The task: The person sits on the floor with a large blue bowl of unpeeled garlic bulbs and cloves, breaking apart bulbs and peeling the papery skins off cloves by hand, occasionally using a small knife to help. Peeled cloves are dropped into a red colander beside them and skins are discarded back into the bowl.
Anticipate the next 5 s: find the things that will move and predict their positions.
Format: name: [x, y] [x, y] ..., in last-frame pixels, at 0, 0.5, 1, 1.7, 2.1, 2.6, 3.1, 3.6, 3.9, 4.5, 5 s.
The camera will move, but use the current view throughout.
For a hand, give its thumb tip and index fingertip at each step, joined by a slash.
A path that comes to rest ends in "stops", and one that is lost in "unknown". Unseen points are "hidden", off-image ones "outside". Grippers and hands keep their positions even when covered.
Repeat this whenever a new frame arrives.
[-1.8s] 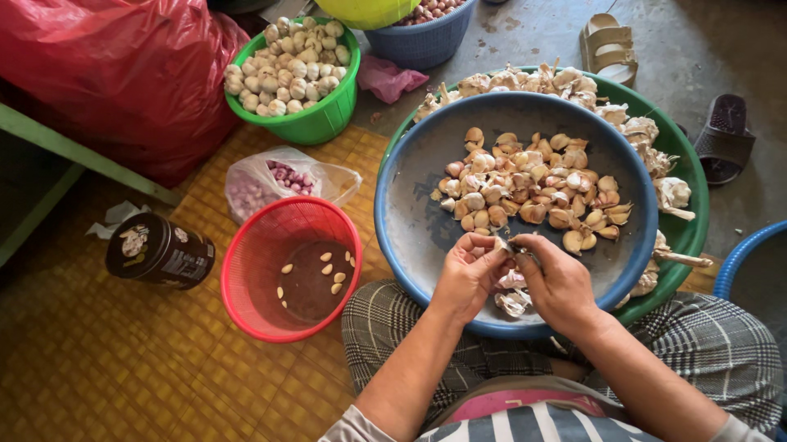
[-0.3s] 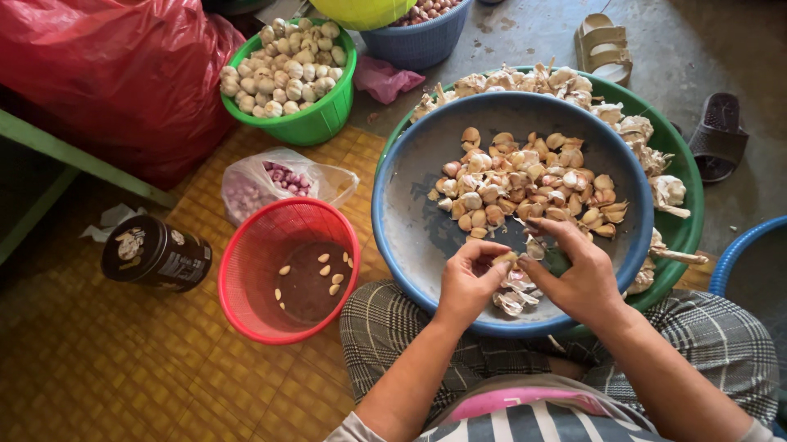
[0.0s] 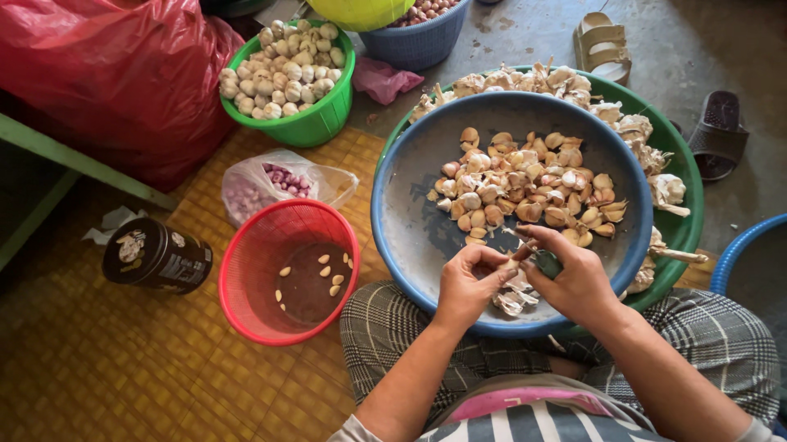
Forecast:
small green-handled knife: [542, 259] [541, 259] [545, 249] [574, 220] [540, 243] [534, 246] [536, 237] [536, 236] [519, 248] [512, 256] [510, 255]
garlic clove: [509, 264] [508, 266] [521, 270] [510, 267] [471, 263] [308, 265] stops
left hand: [513, 269]/[505, 261] [517, 271]/[508, 265] [510, 270]/[507, 262] [503, 270]/[508, 248] [481, 262]/[475, 246] [478, 249]/[476, 239] [510, 259]/[508, 245] [510, 252]/[508, 248] [510, 253]/[505, 247] [501, 260]/[500, 254] [491, 251]/[499, 250]
right hand: [526, 266]/[524, 227] [526, 265]/[522, 228] [525, 260]/[527, 226] [549, 236]/[551, 206] [533, 258]/[526, 222] [524, 256]/[523, 236] [521, 245]/[515, 240] [527, 246]/[520, 233] [527, 259]/[519, 236] [520, 262]/[515, 246] [518, 256]/[507, 248]

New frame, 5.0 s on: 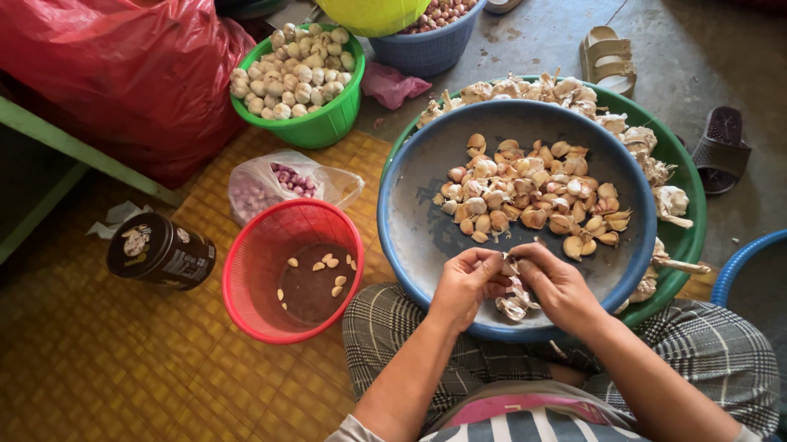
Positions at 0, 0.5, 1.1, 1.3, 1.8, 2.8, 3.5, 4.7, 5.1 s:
small green-handled knife: [513, 262] [526, 262] [520, 255] [537, 270] [519, 257] [541, 267] [545, 268] [527, 252] [539, 252]
garlic clove: [505, 262] [497, 254] [507, 259] [503, 256] [508, 261] [517, 260] [504, 257] hidden [329, 305]
left hand: [494, 257]/[502, 256] [488, 259]/[486, 251] [495, 260]/[493, 254] [493, 260]/[491, 253] [497, 261]/[495, 255] [499, 261]/[505, 252] [497, 261]/[496, 251] [427, 228]/[420, 211] [455, 197]/[449, 189]
right hand: [521, 263]/[510, 255] [530, 253]/[523, 251] [529, 259]/[516, 248] [534, 257]/[519, 243] [523, 262]/[515, 249] [541, 253]/[530, 244] [540, 260]/[527, 240] [515, 265]/[518, 248] [527, 263]/[526, 245]

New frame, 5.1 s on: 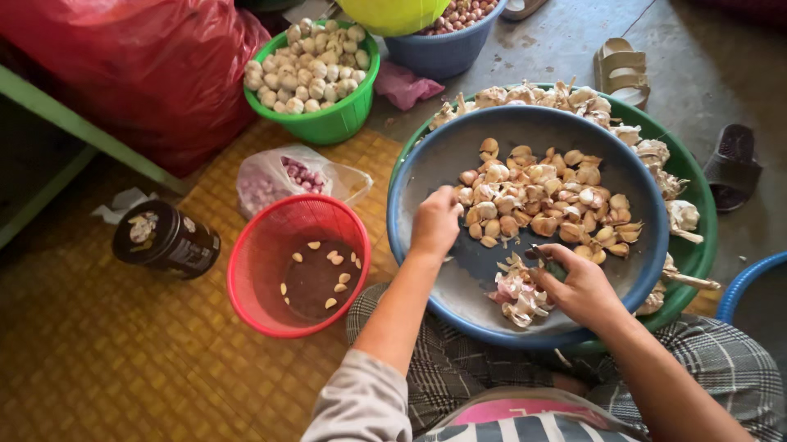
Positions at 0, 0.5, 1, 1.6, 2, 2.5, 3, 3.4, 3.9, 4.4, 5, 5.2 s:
small green-handled knife: [545, 260] [534, 256] [520, 265] [530, 262] [536, 260] [539, 258] [529, 272] [531, 275] [544, 267] [527, 270] [537, 269] [534, 286]
garlic clove: [457, 209] [500, 255] [506, 260] [515, 263] [522, 273] [517, 272] [507, 260] [506, 262] [507, 266] [508, 261] [510, 262] [513, 265]
left hand: [464, 200]/[458, 192] [495, 255]/[488, 252] [497, 260]/[492, 261] [519, 269]/[509, 268] [511, 267]/[516, 262] [515, 279]/[520, 262] [505, 268]/[500, 255] [505, 270]/[501, 257] [504, 271]/[506, 255] [503, 268]/[501, 249] [505, 270]/[497, 255] [510, 274]/[503, 264]
right hand: [533, 271]/[532, 252] [519, 258]/[519, 240] [519, 272]/[515, 249] [525, 264]/[522, 256] [543, 255]/[527, 262] [543, 241]/[534, 244] [533, 279]/[521, 264] [536, 276]/[522, 260] [545, 266]/[535, 250] [529, 273]/[521, 259] [544, 269]/[530, 253] [535, 273]/[520, 260]

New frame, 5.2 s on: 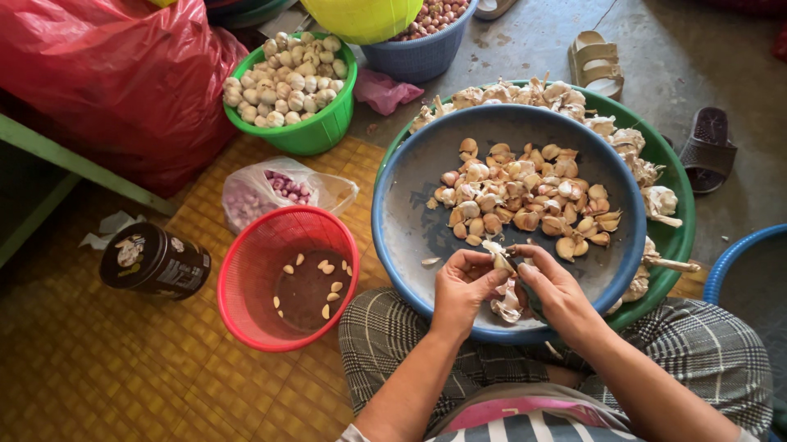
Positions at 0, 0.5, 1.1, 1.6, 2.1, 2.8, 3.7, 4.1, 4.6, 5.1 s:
small green-handled knife: [524, 280] [521, 279] [517, 266] [526, 274] [521, 275] [529, 260] [519, 262] [510, 269] [513, 264] [518, 256]
left hand: [499, 270]/[492, 261] [511, 280]/[504, 272] [501, 273]/[498, 266] [491, 266]/[488, 259] stops
right hand: [523, 267]/[508, 256] [522, 266]/[512, 262] [520, 259]/[507, 257] [525, 259]/[509, 252] [522, 264]/[506, 259] [528, 255]/[519, 243] [520, 268]/[520, 255] [516, 275]/[509, 252] stops

